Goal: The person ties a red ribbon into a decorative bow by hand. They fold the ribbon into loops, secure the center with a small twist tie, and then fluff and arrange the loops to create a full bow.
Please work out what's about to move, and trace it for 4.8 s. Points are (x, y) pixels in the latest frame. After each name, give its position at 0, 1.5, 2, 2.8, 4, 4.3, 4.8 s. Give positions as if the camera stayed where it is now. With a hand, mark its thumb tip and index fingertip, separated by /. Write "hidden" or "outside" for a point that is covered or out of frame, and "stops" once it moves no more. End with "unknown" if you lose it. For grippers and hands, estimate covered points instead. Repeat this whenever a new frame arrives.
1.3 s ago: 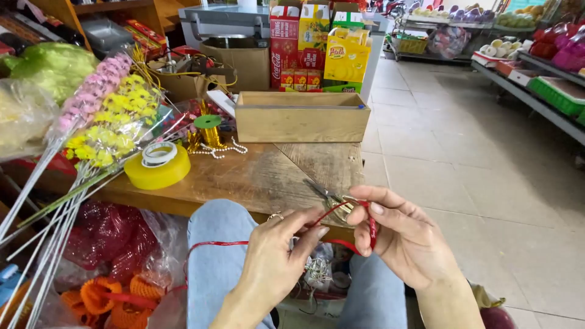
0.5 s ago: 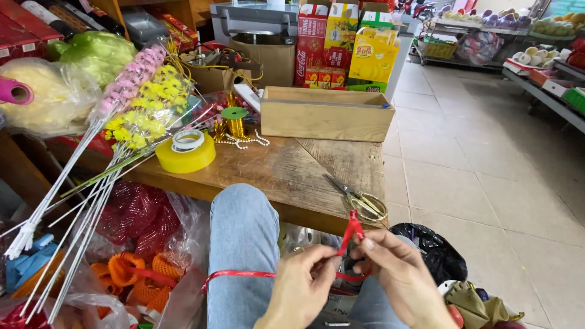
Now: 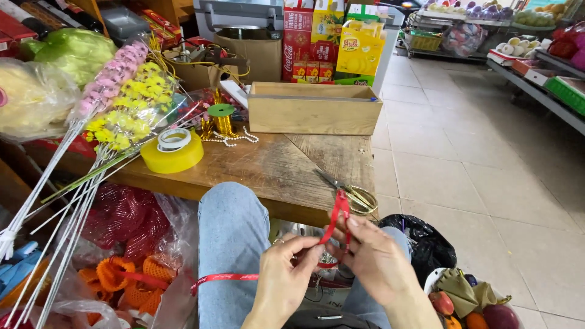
red printed ribbon: (333, 224) (337, 217) (307, 219) (281, 241) (310, 245) stops
left hand: (321, 249)/(324, 244) (338, 228)/(340, 224) (302, 229)/(308, 223) (280, 253)/(282, 256) (305, 252)/(303, 259) (307, 254)/(305, 261) (309, 252)/(309, 259)

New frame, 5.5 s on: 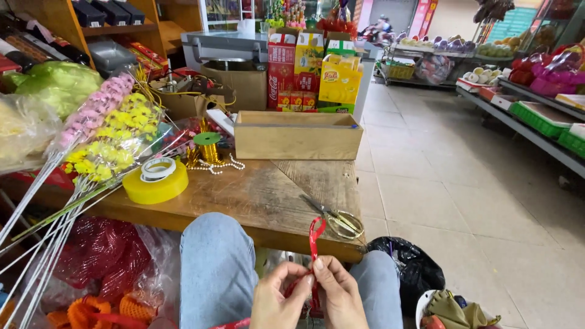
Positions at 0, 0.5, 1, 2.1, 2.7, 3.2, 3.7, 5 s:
red printed ribbon: (314, 253) (366, 242) (374, 242) (327, 258) (324, 258) (317, 264) (308, 262) (298, 257)
left hand: (310, 278)/(309, 280) (291, 292)/(295, 292) (309, 303)/(309, 276) (217, 258)/(219, 262) (259, 269)/(266, 262) (238, 276)/(239, 268) (255, 296)/(272, 279) (197, 256)/(187, 248)
right hand: (316, 261)/(315, 271) (371, 238)/(366, 245) (381, 237)/(378, 242) (331, 259)/(323, 262) (329, 263)/(324, 275) (320, 266)/(311, 274) (312, 268)/(309, 276) (298, 272)/(297, 280)

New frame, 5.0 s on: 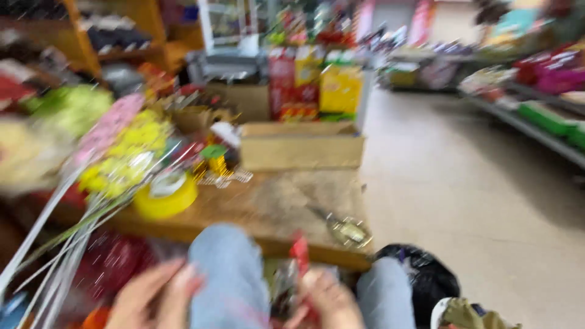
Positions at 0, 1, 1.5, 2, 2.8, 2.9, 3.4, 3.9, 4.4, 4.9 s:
red printed ribbon: (302, 265) (300, 286) (296, 288) (292, 291) (295, 289) (295, 288) (294, 289) (290, 290) (297, 289) (337, 275)
left hand: (201, 265)/(192, 258) (279, 302)/(275, 280) (282, 308)/(279, 279) (288, 311)/(286, 282) (278, 297)/(280, 286) (283, 299)/(281, 287) (291, 311)/(290, 281) (290, 309)/(287, 283) (287, 309)/(285, 274) (264, 306)/(265, 281)
right hand: (303, 280)/(301, 288) (302, 288)/(299, 293) (297, 292)/(296, 297) (294, 294)/(292, 302) (299, 289)/(295, 293) (298, 290)/(295, 291) (298, 293)/(293, 294) (294, 295)/(289, 297) (299, 291)/(296, 294) (342, 267)/(336, 267)

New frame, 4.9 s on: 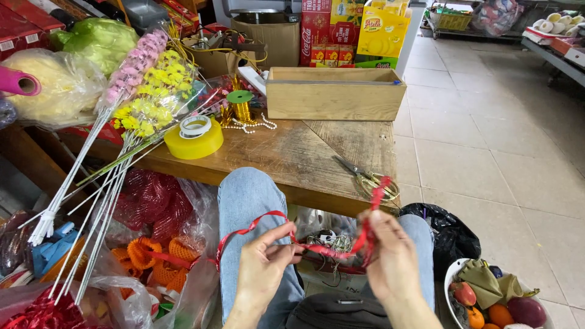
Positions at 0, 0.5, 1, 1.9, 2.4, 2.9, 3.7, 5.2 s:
red printed ribbon: (367, 225) (388, 218) (385, 216) (364, 262) (410, 229) (369, 260) (337, 241) (320, 236)
left hand: (292, 247)/(293, 225) (292, 247)/(287, 243) (327, 235)/(331, 228) (318, 213)/(324, 204) (330, 241)/(347, 258) (325, 235)/(329, 239) (282, 226)/(280, 221) (317, 251)/(318, 221)
right hand: (374, 218)/(368, 218) (398, 210)/(392, 209) (392, 212)/(387, 213) (335, 307)/(324, 305) (413, 241)/(407, 244) (397, 307)/(386, 320) (338, 241)/(337, 245) (325, 241)/(320, 244)

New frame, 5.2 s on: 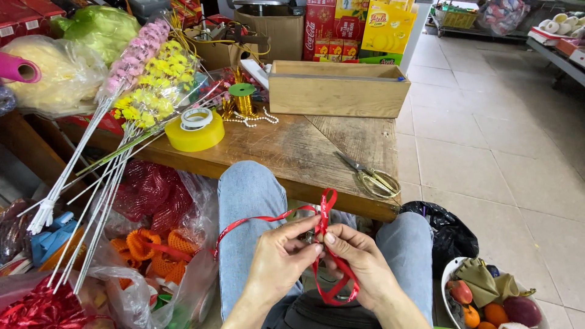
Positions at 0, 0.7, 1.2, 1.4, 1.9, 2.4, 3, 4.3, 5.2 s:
red printed ribbon: (323, 232) (330, 230) (333, 231) (328, 233) (328, 232) (331, 233) (338, 229) (323, 235) (323, 223)
left hand: (319, 248)/(321, 217) (325, 237)/(323, 228) (320, 240)/(317, 225) (314, 238)/(314, 224) (314, 240)/(315, 222) (304, 235)/(307, 230) (303, 240)/(307, 217) (323, 247)/(325, 210) (317, 249)/(321, 212)
right hand: (327, 238)/(322, 241) (334, 234)/(329, 237) (336, 234)/(331, 234) (332, 236)/(327, 239) (331, 235)/(328, 239) (333, 234)/(330, 238) (338, 231)/(336, 234) (325, 236)/(316, 235) (333, 230)/(327, 219)

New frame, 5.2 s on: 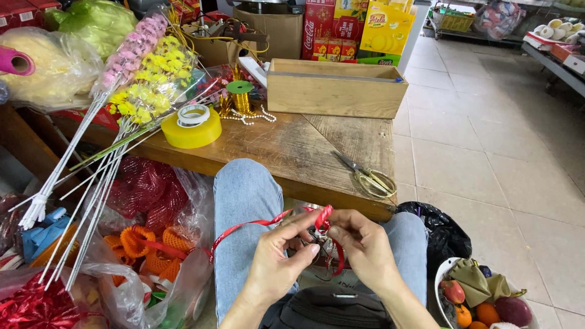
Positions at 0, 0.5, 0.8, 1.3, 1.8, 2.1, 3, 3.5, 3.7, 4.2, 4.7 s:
red printed ribbon: (323, 222) (334, 221) (355, 221) (342, 226) (352, 220) (347, 213) (308, 224) (341, 225) (352, 227) (350, 213) (406, 193)
left hand: (316, 248)/(321, 211) (298, 227)/(301, 213) (298, 249)/(307, 231) (250, 205)/(267, 202) (256, 201)/(268, 201) (299, 236)/(305, 231) (325, 229)/(321, 236) (297, 219)/(298, 203) (294, 231)/(304, 226) (296, 225)/(313, 212) (296, 236)/(308, 206)
right hand: (332, 229)/(326, 219) (379, 206)/(359, 204) (387, 205)/(374, 206) (361, 231)/(351, 227) (358, 223)/(348, 213) (353, 218)/(349, 205) (320, 241)/(319, 240) (361, 221)/(353, 216) (378, 220)/(369, 215) (347, 225)/(345, 219) (403, 207)/(399, 200)

